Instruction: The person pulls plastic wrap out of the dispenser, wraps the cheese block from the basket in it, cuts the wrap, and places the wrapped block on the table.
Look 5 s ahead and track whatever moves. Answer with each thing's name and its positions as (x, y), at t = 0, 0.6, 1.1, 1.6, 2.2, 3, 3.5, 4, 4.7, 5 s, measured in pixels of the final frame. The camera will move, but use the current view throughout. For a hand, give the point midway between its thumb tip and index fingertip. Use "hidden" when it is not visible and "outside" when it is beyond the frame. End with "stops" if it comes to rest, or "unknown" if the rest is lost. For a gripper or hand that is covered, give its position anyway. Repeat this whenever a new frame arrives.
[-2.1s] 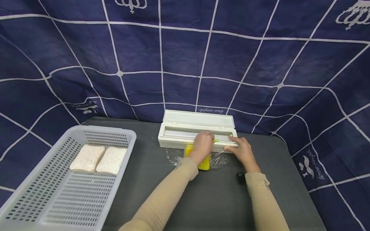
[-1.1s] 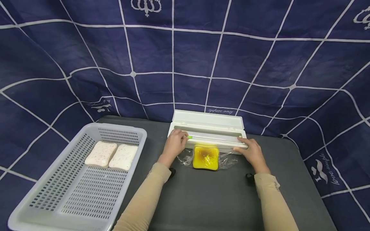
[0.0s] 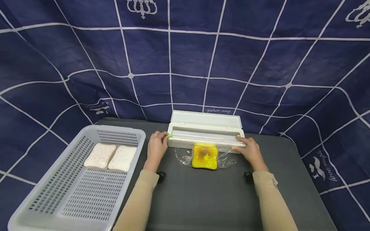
yellow bread-shaped block: (205, 157) (205, 157) (205, 157) (205, 157) (205, 157) (206, 164) (206, 166) (206, 165) (206, 164) (205, 171)
clear plastic wrap sheet: (205, 158) (205, 158) (205, 158) (205, 157) (205, 157) (206, 166) (206, 167) (206, 166) (206, 166) (204, 172)
left hand: (165, 136) (169, 145) (185, 143) (185, 145) (186, 147) (190, 163) (189, 169) (186, 161) (191, 170) (191, 175)
right hand: (234, 144) (235, 144) (236, 147) (228, 148) (223, 150) (221, 166) (220, 170) (223, 165) (215, 169) (215, 176)

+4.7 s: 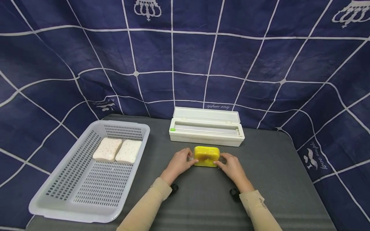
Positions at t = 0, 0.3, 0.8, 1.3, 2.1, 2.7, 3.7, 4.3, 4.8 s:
yellow bread-shaped block: (206, 156) (205, 162) (203, 177) stops
clear plastic wrap sheet: (206, 157) (205, 162) (203, 178) (201, 178) (192, 177) (194, 177) (200, 177) stops
left hand: (193, 161) (193, 165) (189, 179) (181, 176) (169, 175) (176, 177) (197, 176) (201, 194) (196, 180)
right hand: (215, 161) (215, 167) (214, 184) (211, 180) (202, 180) stops

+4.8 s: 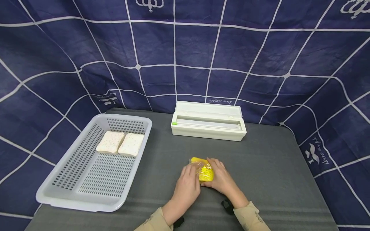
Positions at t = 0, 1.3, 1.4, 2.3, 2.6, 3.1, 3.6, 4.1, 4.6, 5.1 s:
clear plastic wrap sheet: (201, 169) (201, 170) (201, 171) (209, 172) (209, 172) (206, 171) (202, 170) stops
left hand: (197, 174) (194, 170) (194, 170) (194, 171) (194, 171) (195, 172) (194, 172) (194, 170) (185, 165) (188, 166)
right hand: (202, 173) (202, 172) (203, 172) (227, 175) (232, 172) (221, 167) (201, 174) (208, 170) (218, 169) (214, 168)

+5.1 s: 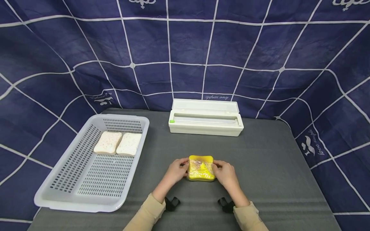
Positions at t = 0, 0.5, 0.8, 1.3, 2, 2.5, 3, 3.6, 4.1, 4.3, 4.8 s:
yellow bread-shaped block: (201, 167) (201, 167) (202, 162) (202, 161) (202, 167) (202, 167) (209, 165) (253, 156) (262, 157) stops
clear plastic wrap sheet: (201, 167) (201, 167) (202, 163) (202, 161) (202, 167) (202, 167) (209, 165) (253, 156) (262, 157) stops
left hand: (186, 163) (185, 161) (186, 156) (188, 165) (186, 171) (181, 165) stops
right hand: (212, 164) (214, 162) (214, 157) (214, 163) (211, 170) (206, 169) (214, 164) (261, 159) (271, 160) stops

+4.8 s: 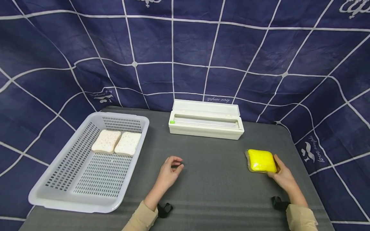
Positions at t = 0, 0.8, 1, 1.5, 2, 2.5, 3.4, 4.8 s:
left hand: (180, 166) (186, 151) (186, 146) (179, 131) (174, 123) (175, 122) (175, 119) (175, 113)
right hand: (273, 165) (235, 150) (230, 147) (234, 135) (239, 129) (236, 126) (234, 124) (236, 119)

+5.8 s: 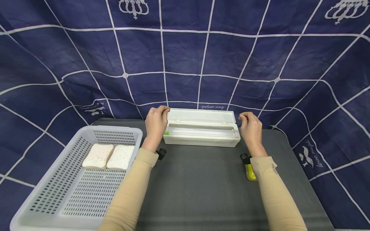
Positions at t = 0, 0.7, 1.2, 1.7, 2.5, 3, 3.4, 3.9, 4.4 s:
clear plastic wrap sheet: (204, 121) (205, 117) (206, 114) (206, 114) (205, 136) (204, 150) (203, 163) (202, 169) (201, 171)
left hand: (166, 108) (163, 98) (161, 92) (159, 89) (155, 131) (153, 159) (154, 178) (155, 186) (158, 195)
right hand: (242, 115) (250, 105) (257, 99) (264, 97) (264, 143) (261, 171) (253, 187) (247, 192) (242, 199)

